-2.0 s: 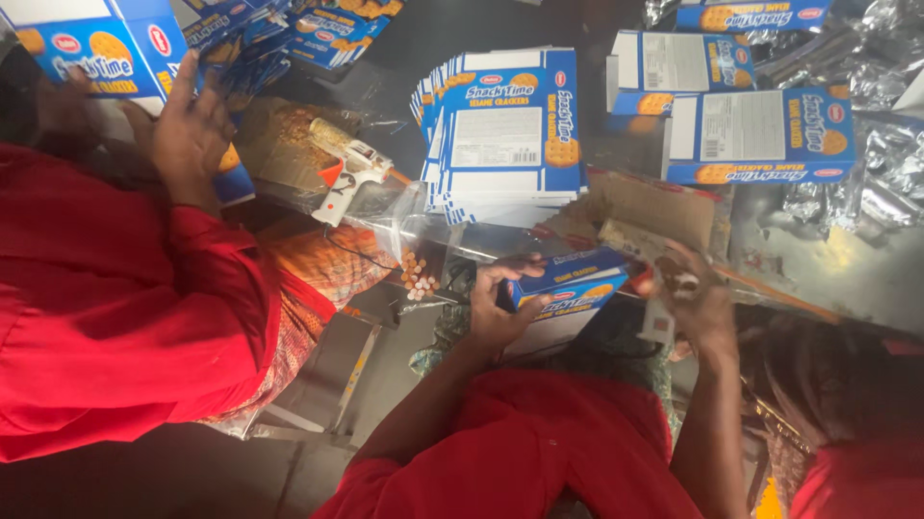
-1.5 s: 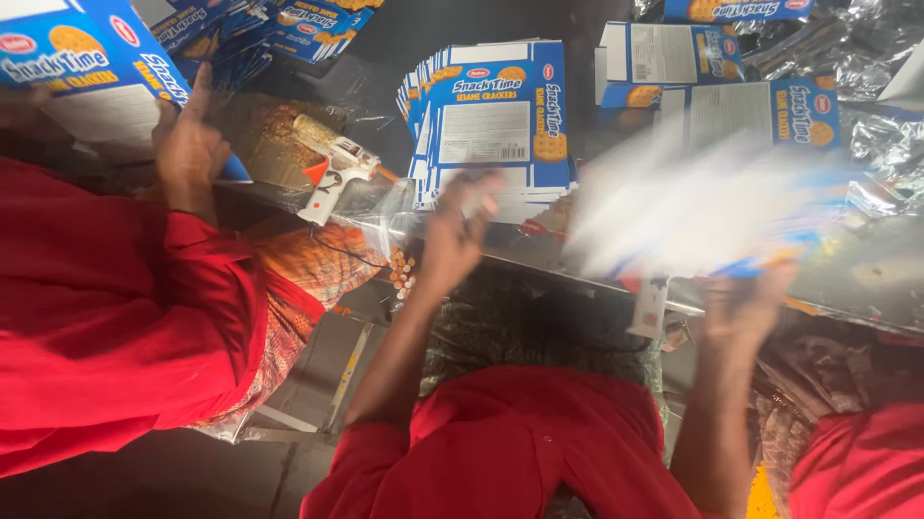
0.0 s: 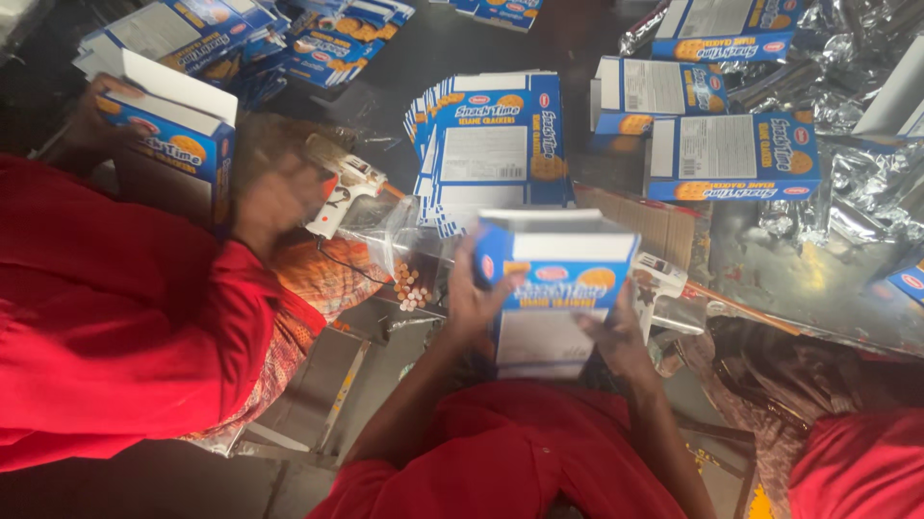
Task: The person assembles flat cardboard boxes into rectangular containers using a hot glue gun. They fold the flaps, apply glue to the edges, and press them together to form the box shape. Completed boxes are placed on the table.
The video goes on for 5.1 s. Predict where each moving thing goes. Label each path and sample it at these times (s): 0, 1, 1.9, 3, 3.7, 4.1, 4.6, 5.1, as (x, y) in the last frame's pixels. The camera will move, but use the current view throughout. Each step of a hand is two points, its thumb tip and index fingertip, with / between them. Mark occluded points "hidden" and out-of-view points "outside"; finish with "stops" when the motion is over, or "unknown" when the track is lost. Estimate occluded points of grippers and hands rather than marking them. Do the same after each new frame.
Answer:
white hot glue gun: (657, 278) (638, 280) (637, 303) (661, 274) stops
blue Snack Time cracker box: (552, 291) (545, 299) (542, 278) (555, 320) (889, 16) hidden hidden hidden
blue Snack Time cracker box: (498, 148) (498, 148) (498, 148) (498, 148) (498, 148) (547, 260) (546, 285) (573, 323)
left hand: (520, 276)/(489, 227) (543, 307)/(525, 272) (550, 313)/(527, 273) (543, 310)/(540, 295) (439, 162)/(420, 154) (519, 307)/(519, 279) (522, 265)/(480, 225) (564, 318)/(560, 291)
right hand: (583, 320)/(595, 280) (655, 301)/(652, 284) (602, 332)/(607, 313) (596, 318)/(595, 287) (708, 289)/(695, 269) (587, 290)/(645, 240) (566, 335)/(567, 315) (637, 305)/(620, 299)

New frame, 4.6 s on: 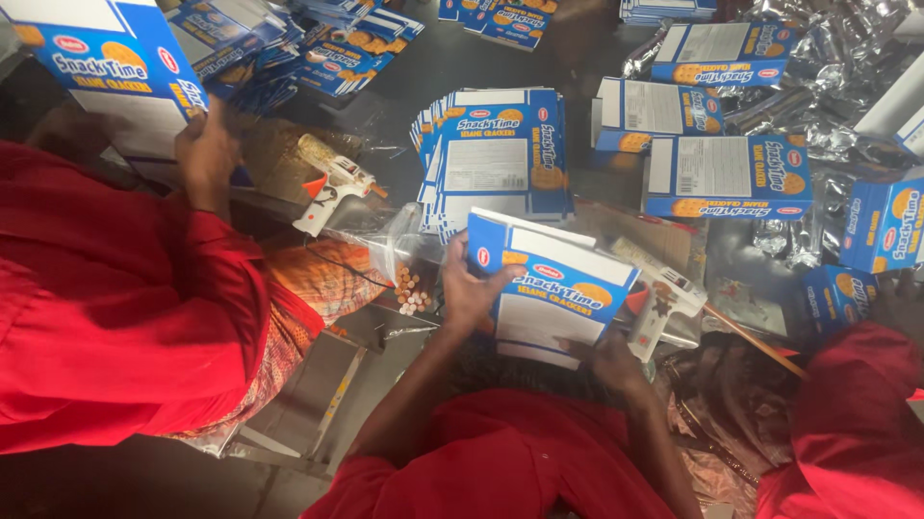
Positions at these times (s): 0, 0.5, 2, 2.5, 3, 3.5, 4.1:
white hot glue gun: (663, 287) (663, 287) (663, 287) (650, 282) (601, 311) (618, 318) (651, 288)
blue Snack Time cracker box: (549, 290) (574, 327) (540, 293) (528, 289) (533, 285) (535, 286) (552, 321)
left hand: (524, 271)/(484, 231) (564, 325)/(559, 298) (536, 305)/(512, 271) (534, 301)/(510, 266) (545, 315)/(522, 277) (543, 317)/(522, 280) (534, 314)/(512, 293)
right hand: (564, 342)/(565, 323) (633, 315)/(616, 309) (667, 353)/(653, 327) (631, 339)/(633, 293) (575, 351)/(581, 331) (588, 352)/(597, 332) (629, 317)/(643, 297)

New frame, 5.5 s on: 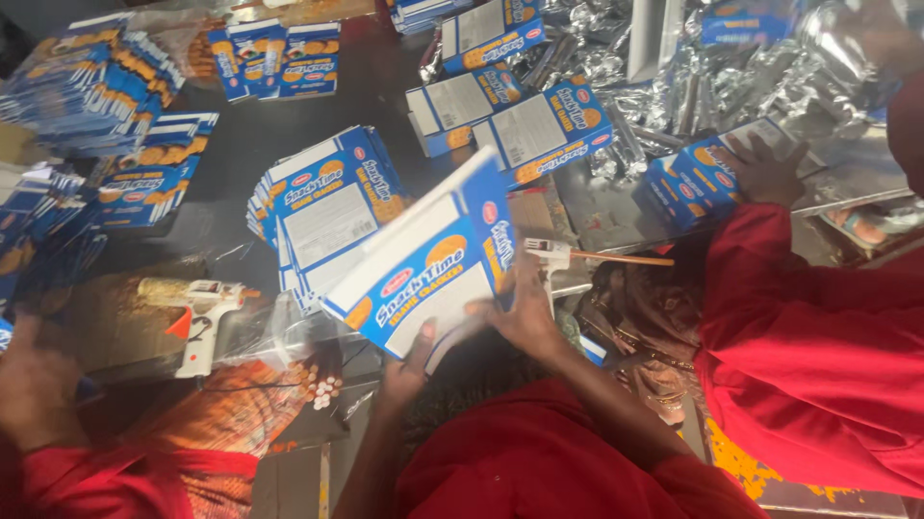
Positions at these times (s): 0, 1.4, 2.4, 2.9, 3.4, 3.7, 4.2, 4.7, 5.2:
white hot glue gun: (543, 258) (543, 258) (492, 328) (505, 324) (531, 255) stops
blue Snack Time cracker box: (429, 267) (433, 320) (431, 313) (431, 312) (437, 334) (456, 348) (637, 120) (548, 46) (548, 46)
blue Snack Time cracker box: (335, 213) (335, 213) (335, 213) (335, 213) (335, 213) (335, 213) (340, 214) (304, 192) (422, 287)
left hand: (434, 332)/(429, 313) (419, 325)/(395, 309) (448, 349)/(408, 330) (442, 351)/(402, 331) (424, 353)/(394, 345) (425, 353)/(405, 342) (302, 242)/(274, 234) (332, 311)/(311, 293) (404, 316)/(369, 299)
right hand: (471, 311)/(510, 246) (555, 286)/(553, 279) (490, 366)/(489, 340) (500, 361)/(498, 342) (526, 274)/(552, 276) (489, 329)/(473, 297) (607, 235)/(596, 221) (479, 287)/(508, 235) (475, 338)/(474, 305)

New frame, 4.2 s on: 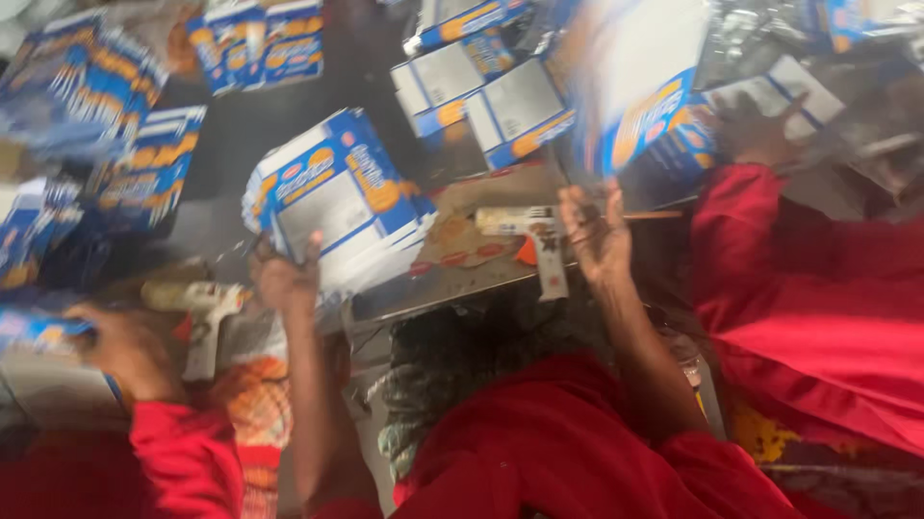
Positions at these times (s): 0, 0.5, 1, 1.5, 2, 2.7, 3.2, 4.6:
white hot glue gun: (531, 229) (531, 229) (531, 229) (531, 229) (531, 229) (546, 248) (506, 303) (540, 229)
blue Snack Time cracker box: (635, 79) (536, 9) (536, 9) (536, 9) (536, 9) (536, 9) (536, 9) hidden
blue Snack Time cracker box: (339, 206) (300, 188) (426, 273) (469, 334) (454, 317) (443, 307) (443, 299) (463, 338)
left hand: (303, 238)/(275, 233) (339, 304)/(316, 288) (407, 304)/(372, 289) (441, 333)/(435, 315) (449, 334)/(420, 311) (438, 329)/(398, 313) (449, 337)/(406, 316) (431, 342)/(439, 320)
right hand: (609, 204)/(597, 190) (480, 269)/(505, 214) (481, 319)/(478, 287) (497, 309)/(488, 301) (555, 278)/(554, 263) (533, 318)/(518, 276) (492, 352)/(492, 332) (487, 311)/(472, 292)

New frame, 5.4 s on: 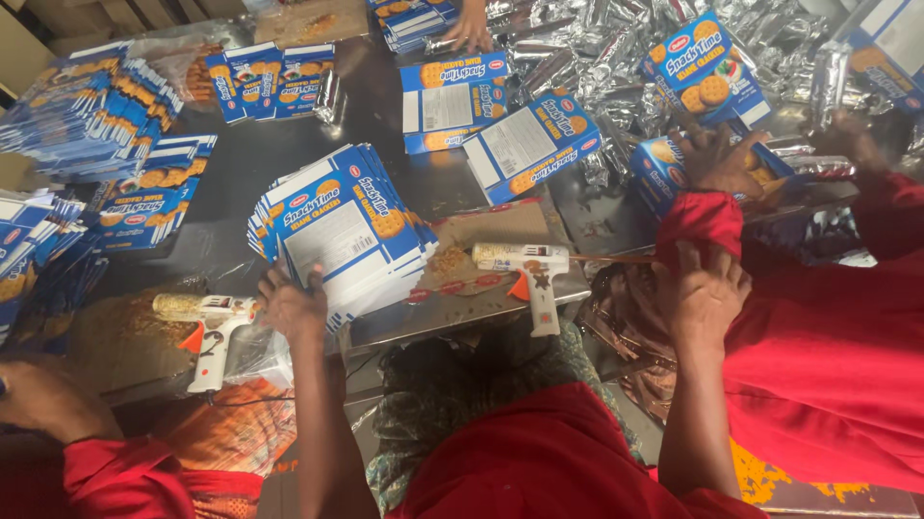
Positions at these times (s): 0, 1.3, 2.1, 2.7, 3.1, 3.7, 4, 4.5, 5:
blue Snack Time cracker box: (344, 231) (329, 202) (421, 232) (445, 256) (429, 307) (440, 310) (453, 304) (446, 312) (510, 117)
left hand: (321, 272)/(277, 265) (331, 289)/(301, 263) (431, 321)/(420, 297) (444, 308)/(428, 288) (410, 312)/(379, 297) (421, 319)/(395, 300) (429, 314)/(404, 298) (417, 317)/(391, 303) (469, 172)/(445, 184)
right hand: (660, 264)/(693, 234) (625, 283)/(643, 264) (498, 276)/(525, 220) (488, 313)/(493, 273) (563, 179)/(582, 166) (621, 35)/outside (673, 118)/(717, 70) (650, 106)/(693, 44) (795, 60)/outside

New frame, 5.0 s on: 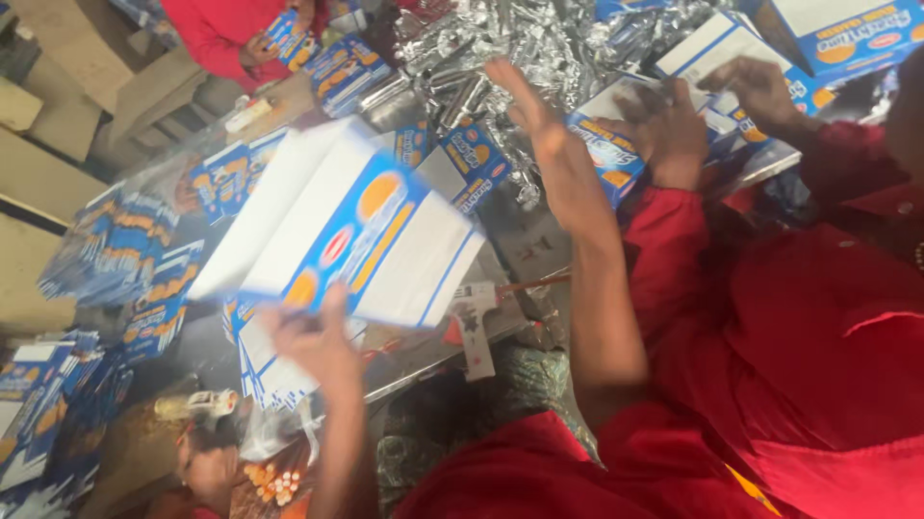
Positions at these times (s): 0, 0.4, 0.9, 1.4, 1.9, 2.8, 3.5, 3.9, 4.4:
white hot glue gun: (471, 307) (471, 307) (471, 307) (471, 307) (471, 307) (471, 307) (471, 307) (471, 307) (495, 309)
blue Snack Time cracker box: (346, 231) (362, 199) (372, 217) (305, 245) (317, 292) (342, 404) (432, 422) (425, 417) (414, 407)
left hand: (337, 286)/(317, 305) (359, 250)/(302, 246) (360, 274)/(292, 271) (317, 302)/(259, 302) (317, 342)/(268, 338) (342, 427)/(293, 400) (396, 441)/(381, 413) (410, 433)/(401, 414) (417, 425)/(384, 411)
right hand: (539, 131)/(512, 58) (525, 50)/(536, 13) (536, 227)/(600, 145) (554, 230)/(577, 186) (499, 159)/(533, 83) (608, 303)/(608, 286) (466, 379)/(458, 374) (508, 355)/(500, 346) (512, 328)/(498, 322)

